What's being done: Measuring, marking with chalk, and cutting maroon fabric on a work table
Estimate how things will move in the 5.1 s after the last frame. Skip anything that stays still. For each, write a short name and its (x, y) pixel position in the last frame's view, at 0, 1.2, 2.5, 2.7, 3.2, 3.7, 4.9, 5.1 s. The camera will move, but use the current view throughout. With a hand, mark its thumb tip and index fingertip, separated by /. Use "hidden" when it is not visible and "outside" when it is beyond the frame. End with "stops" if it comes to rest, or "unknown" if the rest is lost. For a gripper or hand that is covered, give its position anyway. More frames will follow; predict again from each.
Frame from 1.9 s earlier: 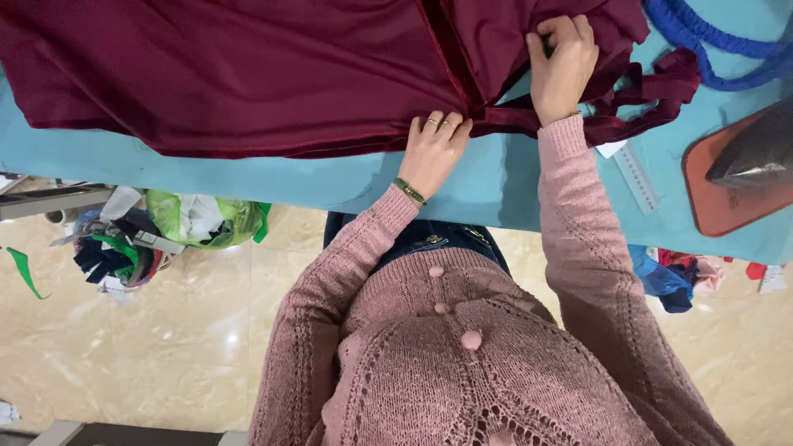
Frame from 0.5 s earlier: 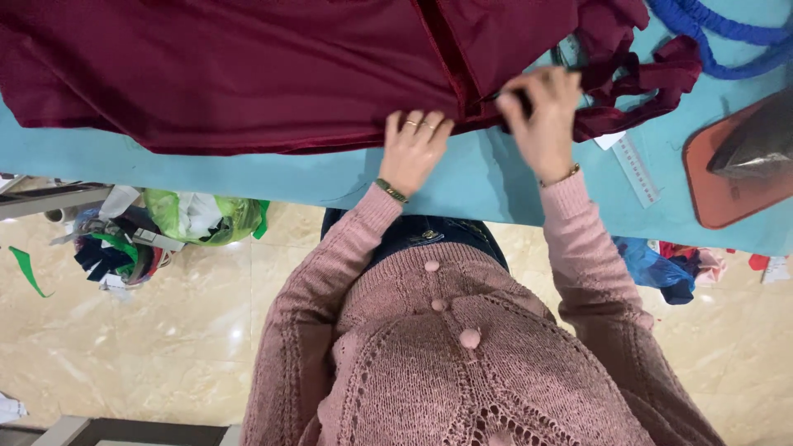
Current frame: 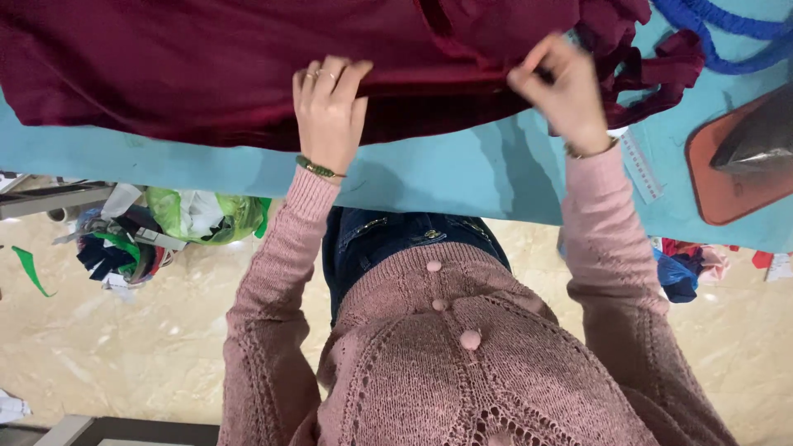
maroon velvet dress with ties: (320, 59) (321, 65) (329, 59) (329, 61) (326, 62) (327, 62) (320, 72) (324, 78)
left hand: (353, 95)/(366, 69) (452, 59)/(430, 37) (470, 104)/(476, 80) (474, 110)/(477, 77) (470, 94)/(467, 55) (468, 88)/(461, 48) (464, 98)/(457, 61) (430, 123)/(425, 92)
right hand: (512, 73)/(528, 72) (553, 14)/(572, 14) (493, 122)/(506, 116) (493, 125)/(504, 121) (495, 114)/(508, 107) (500, 110)/(509, 107) (533, 83)/(524, 64) (444, 156)/(452, 96)

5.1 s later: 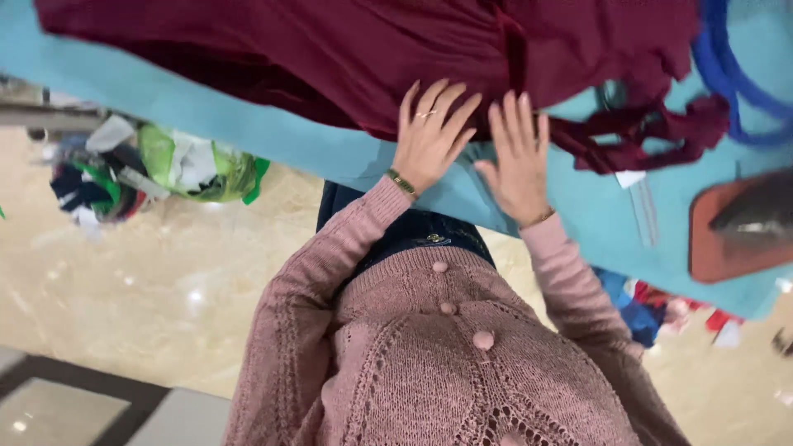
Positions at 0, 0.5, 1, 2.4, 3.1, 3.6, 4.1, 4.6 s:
maroon velvet dress with ties: (378, 56) (381, 30) (348, 10) (307, 8) (336, 25) (332, 18) (345, 18) (345, 18)
left hand: (471, 126)/(475, 94) (189, 44)/(182, 25) outside outside outside outside unknown
right hand: (480, 161)/(499, 104) (462, 150)/(486, 104) (450, 121)/(487, 90) (438, 117)/(480, 85) (438, 118)/(479, 87) (439, 112)/(481, 82) stops

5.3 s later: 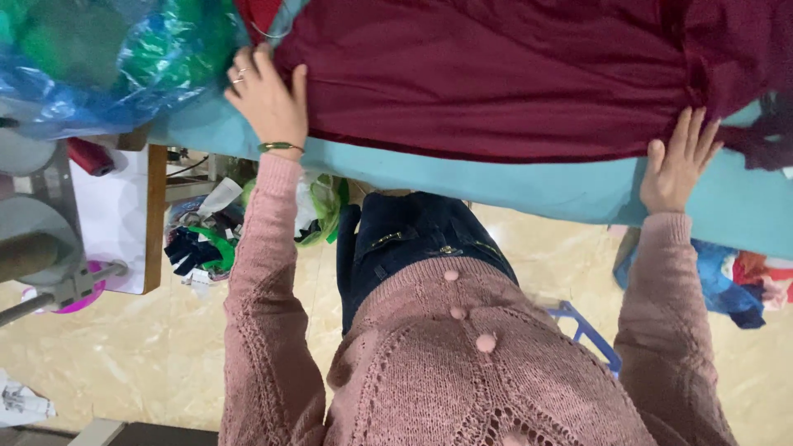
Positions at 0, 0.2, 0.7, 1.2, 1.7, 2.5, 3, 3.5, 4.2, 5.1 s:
maroon velvet dress with ties: (539, 74) (539, 74) (547, 82) (558, 83) (558, 88) (555, 85) (552, 91) (548, 94) stops
left hand: (304, 64)/(267, 50) (371, 117)/(357, 91) (478, 144)/(473, 142) (488, 115)/(486, 115) (485, 149)/(481, 151) (575, 154)/(575, 152) (581, 161)/(577, 158) (573, 152)/(570, 155) (634, 203)/(644, 165) (655, 198)/(668, 150)
right hand: (657, 140)/(689, 109) (664, 144)/(692, 112) (593, 165)/(601, 147) (636, 135)/(634, 133) (621, 156)/(621, 155) (677, 157)/(687, 147) (662, 153)/(662, 151) (658, 148)/(658, 151) (632, 112)/(647, 96) (714, 119)/(700, 106)

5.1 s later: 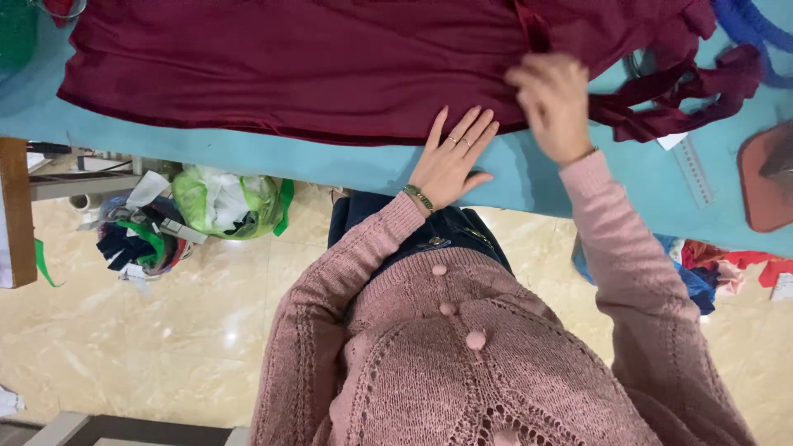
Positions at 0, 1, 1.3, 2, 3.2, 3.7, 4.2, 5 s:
maroon velvet dress with ties: (384, 67) (388, 64) (388, 67) (377, 86) (376, 78) (374, 79) (364, 85) (362, 82)
left hand: (496, 176)/(497, 123) (530, 160)/(527, 112) (533, 160)/(538, 108) (382, 168)/(355, 125) (448, 171)/(451, 144) (406, 160)/(403, 120) (300, 155)/(289, 131) (322, 125)/(321, 129)
right hand: (523, 86)/(512, 73) (572, 113)/(564, 95) (544, 108)/(544, 71) (483, 148)/(483, 109) (462, 125)/(461, 123) (462, 160)/(460, 134) (429, 164)/(424, 141) (335, 182)/(340, 144)

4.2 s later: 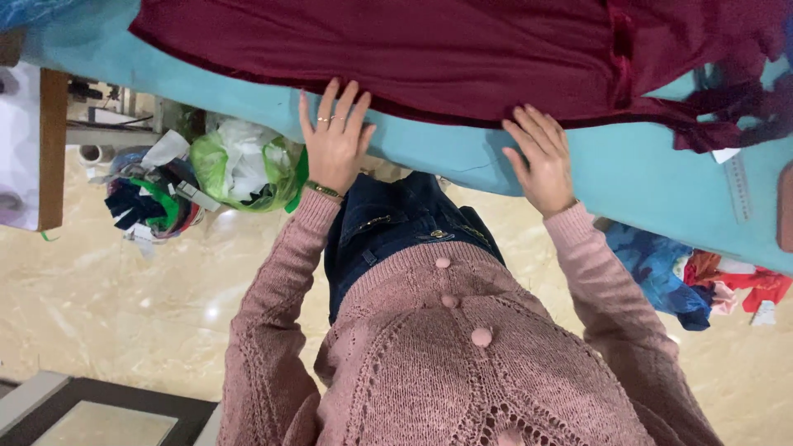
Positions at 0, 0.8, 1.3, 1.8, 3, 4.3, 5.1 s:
maroon velvet dress with ties: (458, 57) (457, 54) (459, 53) (450, 47) (443, 31) (426, 28) (423, 24)
left hand: (378, 122)/(371, 95) (405, 94)/(402, 99) (404, 107)/(405, 107) (383, 137)/(392, 103) (199, 15)/(198, 19) (230, 53)/(242, 56) (205, 40)/(216, 43)
right hand: (506, 146)/(505, 122) (410, 153)/(418, 116) (414, 154)/(421, 121) (430, 149)/(438, 105) (360, 127)/(363, 89) (335, 88)/(344, 93) (330, 103)/(324, 86)

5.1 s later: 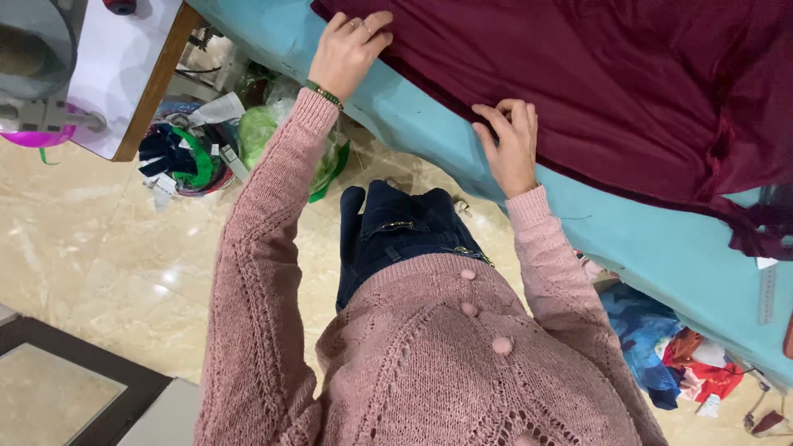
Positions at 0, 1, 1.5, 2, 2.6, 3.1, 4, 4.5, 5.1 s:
maroon velvet dress with ties: (601, 82) (610, 70) (613, 58) (618, 49) (607, 41) (595, 25) (582, 14) (575, 4) (588, 8)
left hand: (380, 30)/(387, 35) (454, 130)/(442, 87) (466, 126)/(448, 90) (497, 143)/(481, 99) (393, 78)/(377, 74) (361, 30)/(357, 39) (347, 18)/(338, 24) (343, 0)/(337, 23) (349, 15)/(313, 2)
right hand: (475, 121)/(475, 105) (463, 38)/(472, 41) (462, 43)/(478, 35) (487, 32)/(497, 30) (425, 35)/(425, 20) (391, 16)/(402, 16) outside outside outside

